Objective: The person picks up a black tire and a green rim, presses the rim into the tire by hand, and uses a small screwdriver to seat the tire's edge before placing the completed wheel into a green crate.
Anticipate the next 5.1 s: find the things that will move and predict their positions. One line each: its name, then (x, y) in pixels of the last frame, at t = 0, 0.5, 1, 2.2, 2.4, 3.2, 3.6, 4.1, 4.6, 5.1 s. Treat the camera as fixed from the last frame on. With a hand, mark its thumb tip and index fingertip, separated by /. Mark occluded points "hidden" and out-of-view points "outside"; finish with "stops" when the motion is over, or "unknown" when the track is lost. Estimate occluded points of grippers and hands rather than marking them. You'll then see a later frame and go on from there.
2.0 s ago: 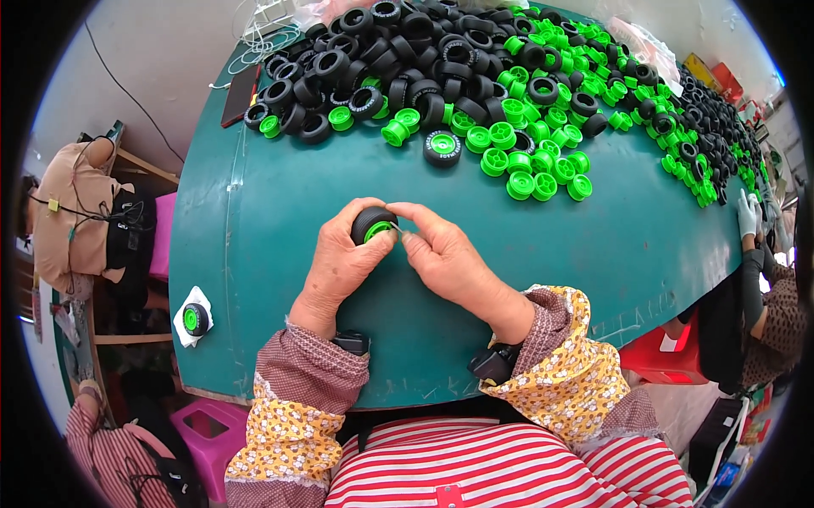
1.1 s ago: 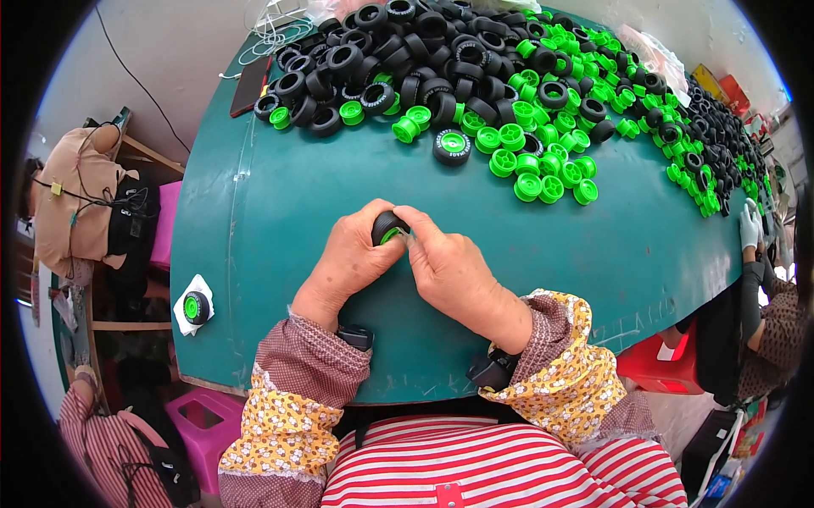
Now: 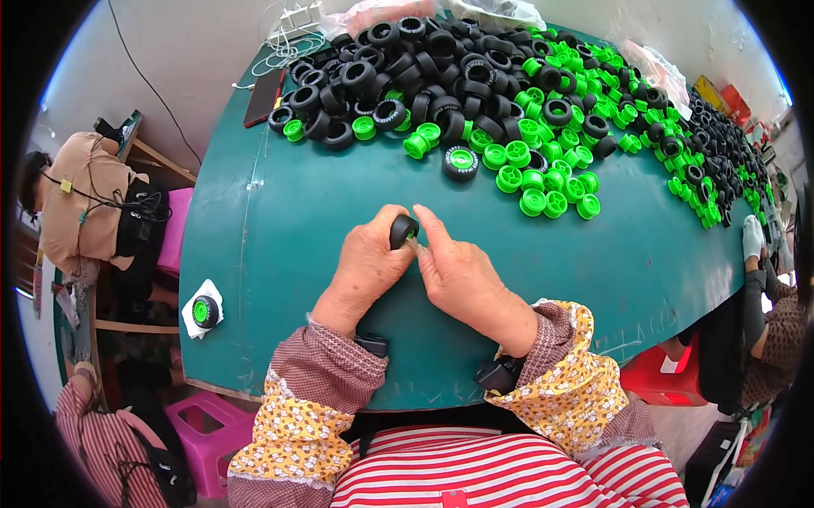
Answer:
black toy wheel with green hub: (404, 232) (327, 205) (403, 227) (397, 242) (399, 236) (424, 240) (405, 226) (410, 235) (402, 233) (413, 239)
small yellow-handled screwdriver: (418, 245) (458, 203) (498, 205) stops
left hand: (410, 239)/(405, 220) (342, 199)/(342, 197) (401, 210)/(405, 207) (385, 198)/(386, 228) (387, 195)/(388, 222) (420, 206)/(410, 227) (381, 188)/(397, 218) (400, 194)/(401, 224) (373, 189)/(387, 225) (402, 196)/(400, 228)
right hand: (422, 254)/(423, 213) (462, 224)/(460, 197) (418, 216)/(413, 214) (399, 220)/(408, 228) (411, 207)/(406, 236) (434, 207)/(422, 233) (420, 218)/(409, 228) (427, 214)/(410, 239) (408, 220)/(408, 228) (424, 212)/(422, 230)

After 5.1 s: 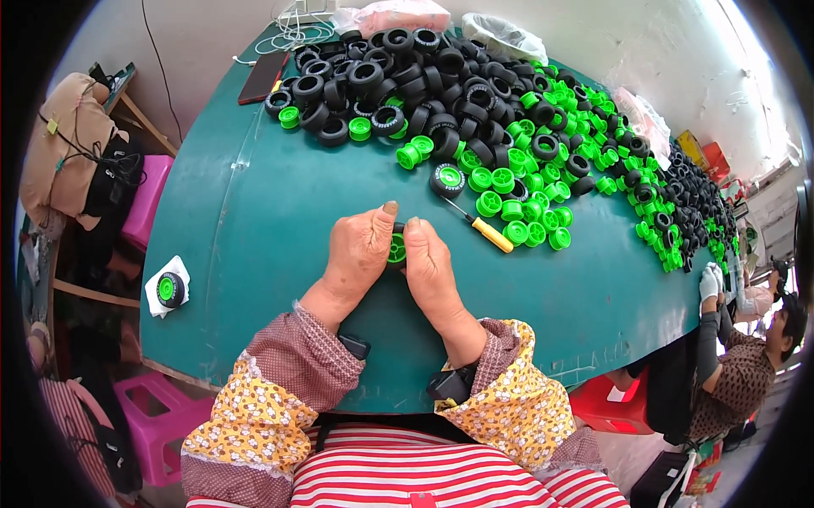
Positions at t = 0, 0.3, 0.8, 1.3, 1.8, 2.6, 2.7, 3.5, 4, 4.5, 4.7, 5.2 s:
black toy wheel with green hub: (396, 246) (393, 235) (381, 228) (382, 233) (386, 247) (393, 239) (388, 240) (388, 236) (392, 242) (387, 244) (383, 245) (393, 238)
left hand: (394, 203)/(383, 234) (368, 190)/(387, 221) (365, 187)/(395, 210) (362, 193)/(409, 218) (374, 204)/(394, 213) (375, 201)/(394, 206) (371, 202)/(392, 208) (375, 196)/(401, 210) (373, 201)/(399, 212) (366, 197)/(396, 214) (364, 200)/(395, 222) (369, 194)/(401, 214)
right hand: (410, 222)/(403, 239) (415, 217)/(393, 234) (388, 248)/(407, 204) (386, 264)/(398, 209) (372, 277)/(393, 208) (380, 269)/(396, 212) (380, 270)/(394, 212) (388, 265)/(397, 210) (382, 265)/(402, 217) (382, 267)/(399, 218) (381, 269)/(398, 218) (391, 267)/(398, 211)

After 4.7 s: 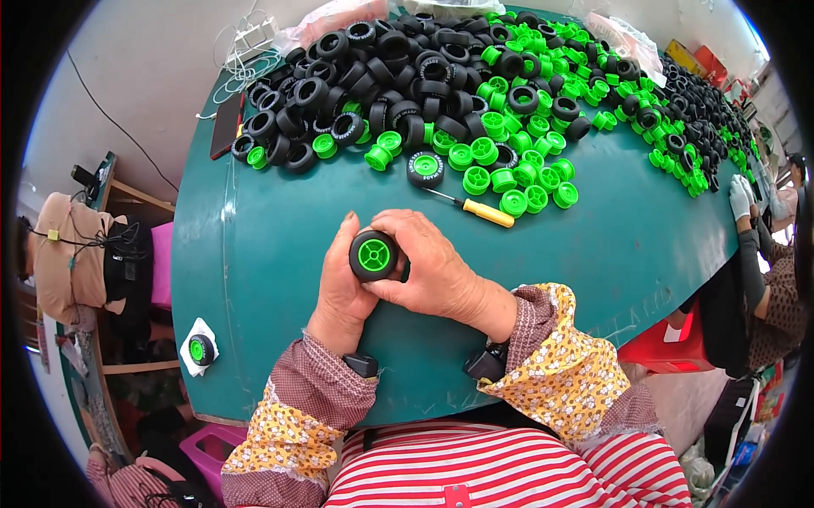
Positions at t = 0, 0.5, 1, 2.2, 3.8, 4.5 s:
black toy wheel with green hub: (374, 255) (382, 247) (380, 258) (379, 256) (382, 248) (384, 233)
right hand: (378, 281)/(377, 227) (388, 275)/(376, 219) (380, 280)/(376, 230) (385, 278)/(380, 221) (383, 274)/(381, 220) (387, 257)/(386, 215)

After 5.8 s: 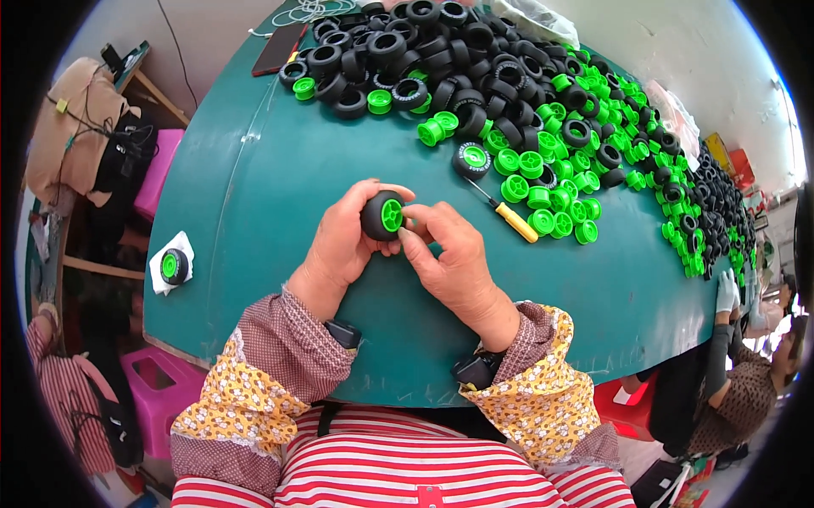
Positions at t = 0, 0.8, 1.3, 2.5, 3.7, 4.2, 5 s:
black toy wheel with green hub: (384, 216) (393, 232) (399, 227) (434, 231) hidden hidden hidden
left hand: (368, 178)/(404, 192) (390, 188)/(411, 223) (391, 188)/(408, 209) (383, 191)/(392, 195) (464, 271)/(463, 250) (550, 405)/(559, 391) (553, 452)/(573, 439)
right hand: (401, 238)/(406, 215) (401, 241)/(410, 241) (404, 227)/(401, 239) (444, 235)/(440, 217) (517, 219)/(516, 211) (519, 220)/(527, 214) (672, 384)/(659, 336)

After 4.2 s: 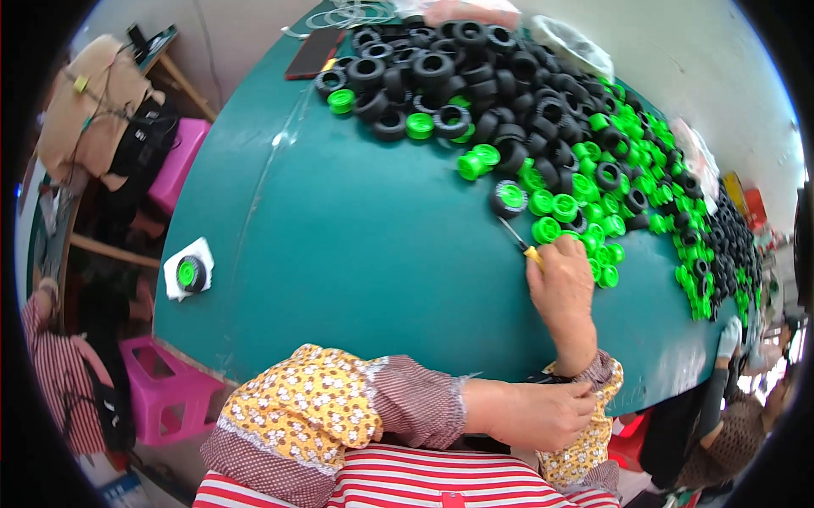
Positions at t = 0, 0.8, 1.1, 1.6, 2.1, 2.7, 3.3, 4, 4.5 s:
small yellow-handled screwdriver: (532, 254) hidden hidden hidden hidden (506, 256) (518, 254) stops
green plastic rim: (478, 161) (478, 161) (478, 161) (478, 161) (478, 161) (478, 161) (432, 166) (456, 254) (461, 259)
black rubber tire: (370, 105) (370, 105) (370, 105) (370, 105) (370, 105) (370, 105) (370, 105) (370, 105) (349, 120)
left hand: (552, 436)/(560, 424) (555, 482)/(573, 469) (572, 470)/(587, 454) (563, 463)/(578, 442) (570, 459)/(580, 436) (434, 321)/(438, 305) (432, 178)/(424, 150) (452, 249)/(453, 235) (349, 134)/(340, 112)
right hand: (534, 259)/(541, 254) (668, 431)/(661, 391) (652, 425)/(645, 384) (654, 415)/(645, 373) (671, 434)/(664, 388) (504, 264)/(510, 251) (511, 264)/(528, 251) (443, 265)/(454, 242) (445, 262)/(457, 238)

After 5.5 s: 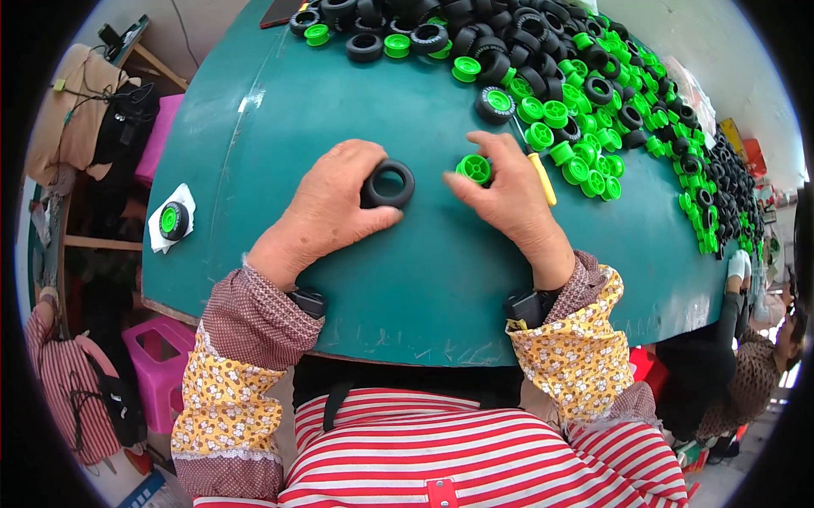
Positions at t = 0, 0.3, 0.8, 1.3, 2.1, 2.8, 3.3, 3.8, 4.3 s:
green plastic rim: (473, 171) (495, 142) (472, 156) (454, 128) (420, 129) stops
black rubber tire: (388, 185) (448, 153) (454, 155) (428, 125) (411, 117) (413, 130) (413, 129) (421, 131) (417, 123)
left hand: (388, 217)/(388, 161) (440, 175)/(438, 126) (469, 194)/(455, 130) (443, 143)/(430, 108) (390, 108)/(414, 104) (426, 137)/(415, 116) (425, 147)/(416, 118) (421, 145)/(419, 123) (413, 139)/(411, 105)
right hand: (458, 167)/(476, 144) (511, 129)/(485, 126) (480, 145)/(464, 137) (450, 150)/(464, 132) (426, 136)/(433, 113) (433, 137)/(412, 123) (418, 144)/(415, 121) stops

